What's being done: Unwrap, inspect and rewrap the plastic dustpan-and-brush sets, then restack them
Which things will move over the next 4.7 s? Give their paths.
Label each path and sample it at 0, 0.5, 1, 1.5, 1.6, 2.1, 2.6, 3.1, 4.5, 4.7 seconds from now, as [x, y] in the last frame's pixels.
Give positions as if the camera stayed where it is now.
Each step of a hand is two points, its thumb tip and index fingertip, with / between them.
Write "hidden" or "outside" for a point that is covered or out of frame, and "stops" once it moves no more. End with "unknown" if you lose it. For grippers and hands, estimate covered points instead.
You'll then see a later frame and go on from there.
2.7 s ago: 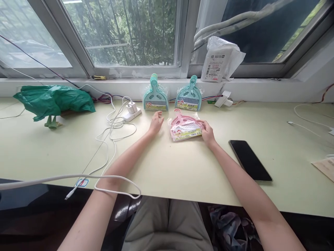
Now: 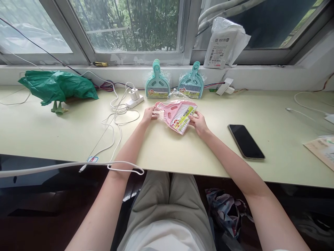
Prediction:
pink plastic dustpan: [176, 115] [173, 122] [181, 114] [182, 114] [180, 114] [182, 119] [183, 123] [183, 127] [178, 113] [174, 121]
pink brush with white bristles: [176, 114] [173, 121] [181, 113] [181, 112] [180, 113] [181, 119] [183, 123] [183, 126] hidden hidden
colorful paper label strip: [184, 119] [180, 123] [188, 117] [187, 115] [188, 115] [215, 109] [217, 112] stops
clear plastic wrapper: [174, 113] [166, 113] [137, 105] [138, 117] stops
left hand: [155, 104]/[159, 108] [159, 107]/[158, 109] [124, 109]/[114, 100] [175, 113]/[174, 111] [174, 114]/[174, 110] [173, 114]/[177, 113] [178, 115]/[181, 117] [180, 116]/[184, 117] [166, 112]/[169, 105] [165, 115]/[167, 111]
right hand: [188, 115]/[190, 112] [183, 118]/[184, 114] [191, 113]/[194, 111] [192, 113]/[193, 111] [192, 114]/[191, 112] [219, 111]/[215, 110] [192, 113]/[190, 114] [187, 116]/[187, 120] unknown

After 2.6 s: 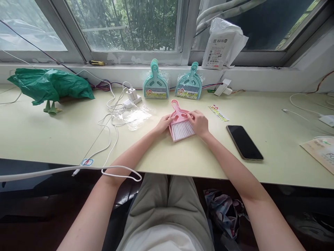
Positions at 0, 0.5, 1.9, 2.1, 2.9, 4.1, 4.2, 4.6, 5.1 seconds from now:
pink plastic dustpan: [182, 124] [182, 128] [176, 114] [173, 122] [172, 125] [179, 123] [184, 125] [192, 133] [193, 133]
pink brush with white bristles: [181, 123] [182, 127] hidden hidden [204, 126] [205, 127] [206, 123] [193, 133] [193, 134]
left hand: [177, 116]/[179, 117] [179, 117]/[183, 118] [164, 112]/[168, 106] [163, 115]/[165, 111] [154, 107]/[153, 112] [166, 119]/[161, 126] [172, 122]/[166, 129] [180, 125]/[177, 127] [176, 128]/[179, 125]

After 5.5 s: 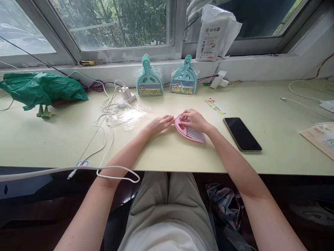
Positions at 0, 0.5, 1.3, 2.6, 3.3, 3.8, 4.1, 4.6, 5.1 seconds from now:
pink plastic dustpan: [189, 128] [191, 127] [192, 127] [195, 128] [187, 126] [182, 124] [178, 116] [171, 111] [170, 110]
pink brush with white bristles: [189, 129] [191, 129] [191, 129] [194, 129] [187, 126] [181, 123] [177, 116] [171, 111] [170, 110]
colorful paper label strip: [215, 106] [215, 106] [215, 106] [215, 106] [215, 106] [215, 106] [206, 109] [198, 113] [198, 113]
left hand: [168, 123]/[175, 121] [171, 124]/[176, 122] [170, 123]/[175, 124] [172, 126]/[176, 127] [170, 111]/[170, 103] [176, 119]/[175, 114] [171, 118]/[170, 111] [163, 113]/[163, 105] [163, 112]/[163, 105]
right hand: [180, 123]/[180, 123] [181, 123]/[181, 124] [181, 124]/[181, 124] [184, 126]/[186, 128] [181, 117]/[184, 117] [180, 115]/[182, 117] [202, 104]/[201, 102] [199, 115]/[197, 113] [202, 115]/[203, 108]

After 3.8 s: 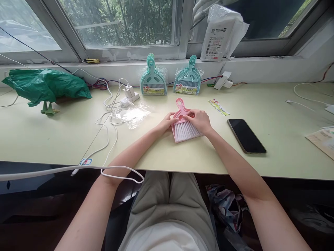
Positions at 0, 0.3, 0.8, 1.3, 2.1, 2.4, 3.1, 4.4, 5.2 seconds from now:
pink plastic dustpan: [185, 124] [182, 116] [175, 111] [174, 110] [177, 114] [177, 114] [177, 113] [179, 109] [180, 109]
pink brush with white bristles: [185, 123] [181, 116] [175, 111] [174, 110] [177, 113] [177, 113] [177, 112] [178, 108] [179, 107]
colorful paper label strip: [219, 107] [212, 110] [202, 113] [203, 113] [183, 119] [181, 122] [181, 121] [184, 113] [184, 113]
left hand: [180, 119]/[179, 114] [176, 118]/[174, 111] [167, 113]/[167, 105] [167, 112]/[167, 105] [171, 115]/[173, 107] [172, 119]/[173, 107] [172, 120]/[172, 108] [174, 117]/[170, 105] [175, 116]/[171, 104]
right hand: [184, 115]/[186, 118] [207, 105]/[206, 103] [203, 116]/[200, 114] [206, 116]/[207, 109] [189, 121]/[183, 117] [189, 120]/[182, 116] [189, 116]/[187, 107] [183, 114]/[185, 112] [185, 112]/[184, 112]

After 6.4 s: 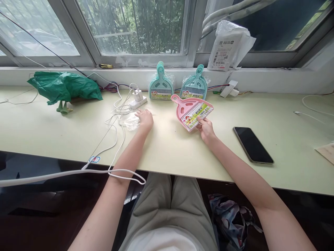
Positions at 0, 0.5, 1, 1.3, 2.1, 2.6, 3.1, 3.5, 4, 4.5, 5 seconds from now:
pink plastic dustpan: [193, 112] [194, 113] [188, 118] [185, 118] [191, 110] [190, 110] [190, 108] [192, 106] [191, 109] [177, 112] [178, 112]
pink brush with white bristles: [192, 111] [193, 112] [187, 116] [184, 117] [190, 109] [189, 109] [190, 107] [192, 106] [191, 108] [177, 111] [178, 110]
colorful paper label strip: [198, 116] [199, 117] [194, 120] [191, 120] [197, 114] [196, 115] [196, 115] [197, 113] [197, 115] [180, 115] [180, 115]
clear plastic wrapper: [134, 119] [159, 113] [159, 109] [163, 105] [176, 91] [183, 99] [189, 103] [191, 105] [191, 109] [179, 114] [179, 113]
left hand: [150, 117]/[149, 111] [172, 121]/[173, 125] [157, 120]/[162, 118] [163, 116]/[168, 110] [164, 103]/[163, 100] [182, 113]/[184, 108] [188, 120]/[190, 113] [192, 127]/[194, 117] [185, 121]/[184, 113] [169, 115]/[171, 112] [169, 115]/[172, 115]
right hand: [196, 116]/[197, 116] [197, 117]/[197, 116] [194, 119]/[193, 118] [191, 120]/[190, 118] [196, 115]/[195, 114] [194, 115]/[194, 115] [194, 116]/[195, 116] [196, 115]/[196, 114] [194, 116]/[195, 116] [206, 114]/[203, 110] [195, 118]/[190, 116]

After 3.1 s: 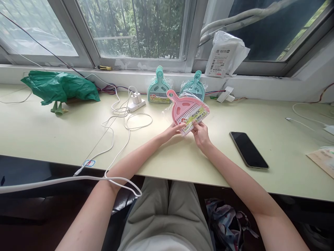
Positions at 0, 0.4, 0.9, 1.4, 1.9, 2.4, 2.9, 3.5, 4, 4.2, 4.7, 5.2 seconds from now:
pink plastic dustpan: [188, 113] [190, 111] [190, 113] [175, 116] [177, 116] [180, 117] [182, 116] [183, 116] [189, 111] [188, 111] [185, 110] [184, 109]
pink brush with white bristles: [188, 112] [190, 110] [189, 113] [175, 115] [176, 114] [179, 116] [181, 116] [183, 116] [189, 111] [188, 111] [185, 110] [184, 110]
colorful paper label strip: [194, 119] [195, 118] [195, 120] [179, 119] [178, 119] [181, 123] [184, 123] [183, 125] [188, 119] [187, 119] [184, 119] [182, 118]
clear plastic wrapper: [187, 108] [190, 110] [190, 113] [176, 117] [177, 116] [179, 118] [182, 118] [182, 118] [188, 113] [188, 113] [185, 112] [184, 111]
left hand: [186, 124]/[188, 118] [190, 132]/[192, 121] [183, 125]/[182, 117] [167, 118]/[170, 116] [167, 118]/[170, 119] [171, 122]/[173, 122] [174, 129]/[173, 126] [173, 123]/[175, 120] [180, 126]/[182, 114] [178, 119]/[180, 115] [173, 121]/[173, 116] [167, 118]/[169, 113]
right hand: [193, 120]/[193, 120] [194, 120]/[194, 119] [192, 120]/[193, 120] [203, 118]/[201, 115] [193, 122]/[188, 121] [194, 121]/[193, 121] [197, 119]/[195, 119] [194, 121]/[193, 118] [199, 119]/[199, 117] [199, 118]/[199, 117] [198, 117]/[199, 119] [192, 121]/[195, 120]

